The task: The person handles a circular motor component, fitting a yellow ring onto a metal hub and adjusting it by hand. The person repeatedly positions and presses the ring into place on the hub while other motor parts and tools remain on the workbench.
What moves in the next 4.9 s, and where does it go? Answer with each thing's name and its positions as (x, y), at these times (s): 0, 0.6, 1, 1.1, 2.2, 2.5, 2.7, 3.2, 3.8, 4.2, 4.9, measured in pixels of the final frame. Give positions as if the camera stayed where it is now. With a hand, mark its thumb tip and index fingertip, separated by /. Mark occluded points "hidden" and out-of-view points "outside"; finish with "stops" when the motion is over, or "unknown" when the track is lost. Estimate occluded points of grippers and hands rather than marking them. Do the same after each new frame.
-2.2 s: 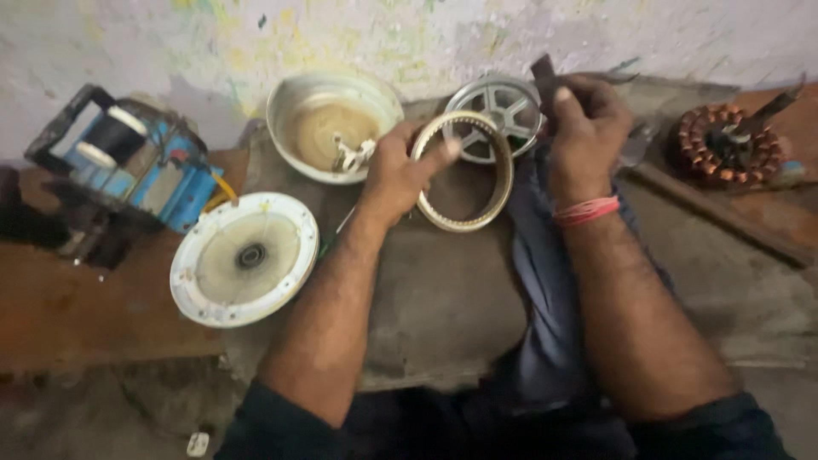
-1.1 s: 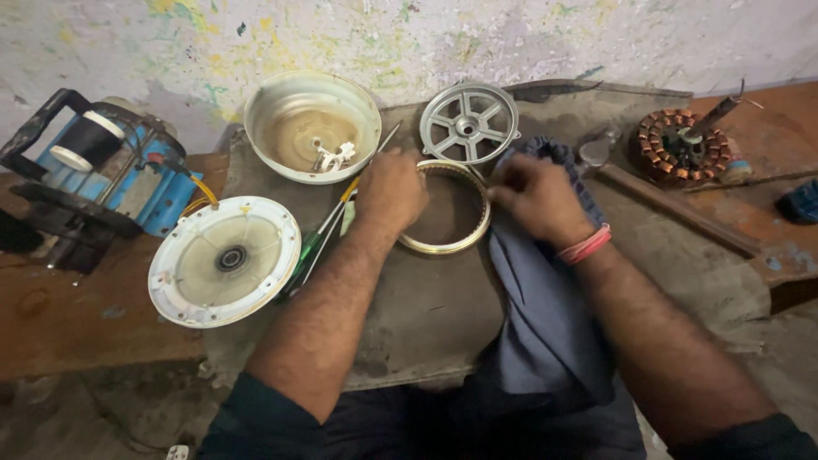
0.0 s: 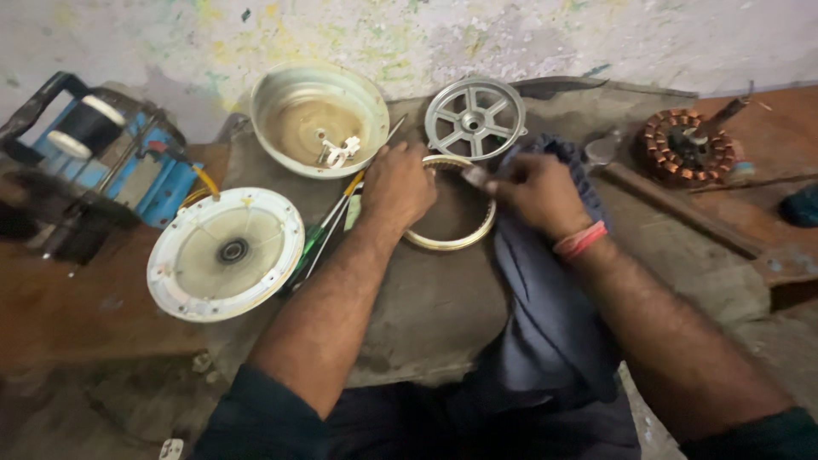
dark strip of sandpaper: (478, 178) (472, 170) (476, 181) (477, 158) (480, 190) (476, 166) (475, 192) (468, 185) (469, 160) (465, 161) (473, 201)
right hand: (489, 191)/(509, 191) (485, 176)/(502, 174) (490, 186)/(508, 183) (486, 167)/(503, 163) (492, 200)/(502, 193) (489, 175)/(501, 171) (493, 200)/(510, 197) (483, 191)/(494, 184) (483, 170)/(496, 165) (477, 170)/(492, 165) (489, 208)/(512, 203)

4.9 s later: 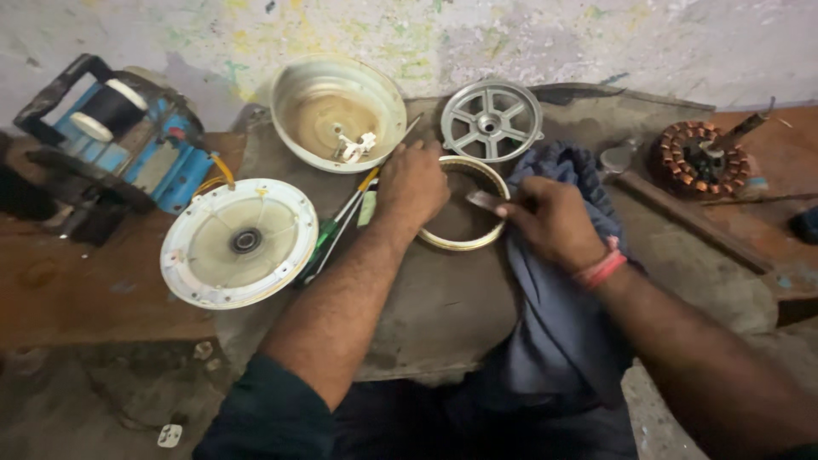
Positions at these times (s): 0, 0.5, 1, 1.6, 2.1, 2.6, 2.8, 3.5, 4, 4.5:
dark strip of sandpaper: (486, 202) (484, 199) (489, 173) (514, 157) (518, 150) (508, 138) (520, 157) (503, 196) (504, 197) (496, 180)
left hand: (439, 178)/(429, 153) (439, 180)/(428, 148) (441, 177)/(431, 155) (514, 246)/(495, 226) (472, 251)/(479, 216) (493, 169)/(488, 168) (504, 182)/(501, 180) (472, 218)/(464, 218) (466, 219)/(457, 219) (465, 217)/(456, 216)
right hand: (501, 209)/(524, 205) (504, 206)/(517, 201) (505, 188)/(516, 180) (532, 153)/(536, 158) (534, 178)/(527, 159) (614, 148)/(557, 134) (556, 174)/(535, 157) (505, 203)/(515, 193) (505, 200)/(518, 190) (495, 185)/(511, 181)

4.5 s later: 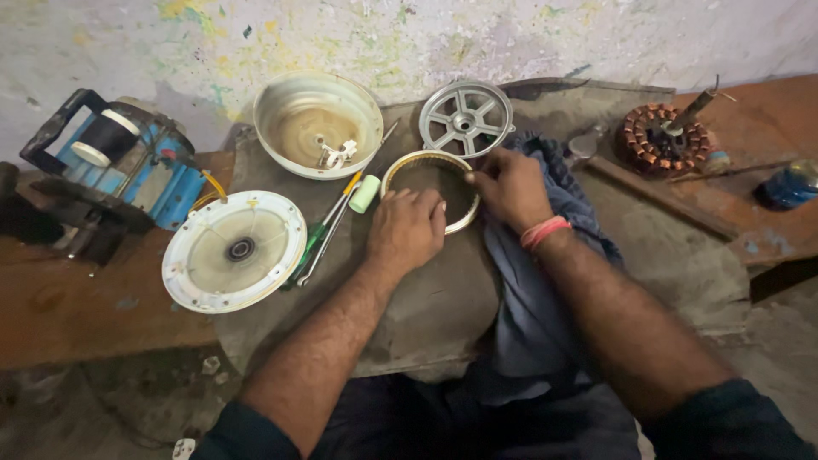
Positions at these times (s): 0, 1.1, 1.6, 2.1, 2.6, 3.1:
left hand: (443, 209)/(435, 209) (430, 198)/(425, 178) (430, 197)/(426, 191) (430, 193)/(423, 192) (431, 196)/(427, 193) (438, 194)/(428, 195)
right hand: (470, 178)/(484, 173) (475, 189)/(489, 186) (469, 174)/(486, 168) (460, 162)/(472, 154) (469, 160)/(483, 155) (469, 159)/(485, 156)

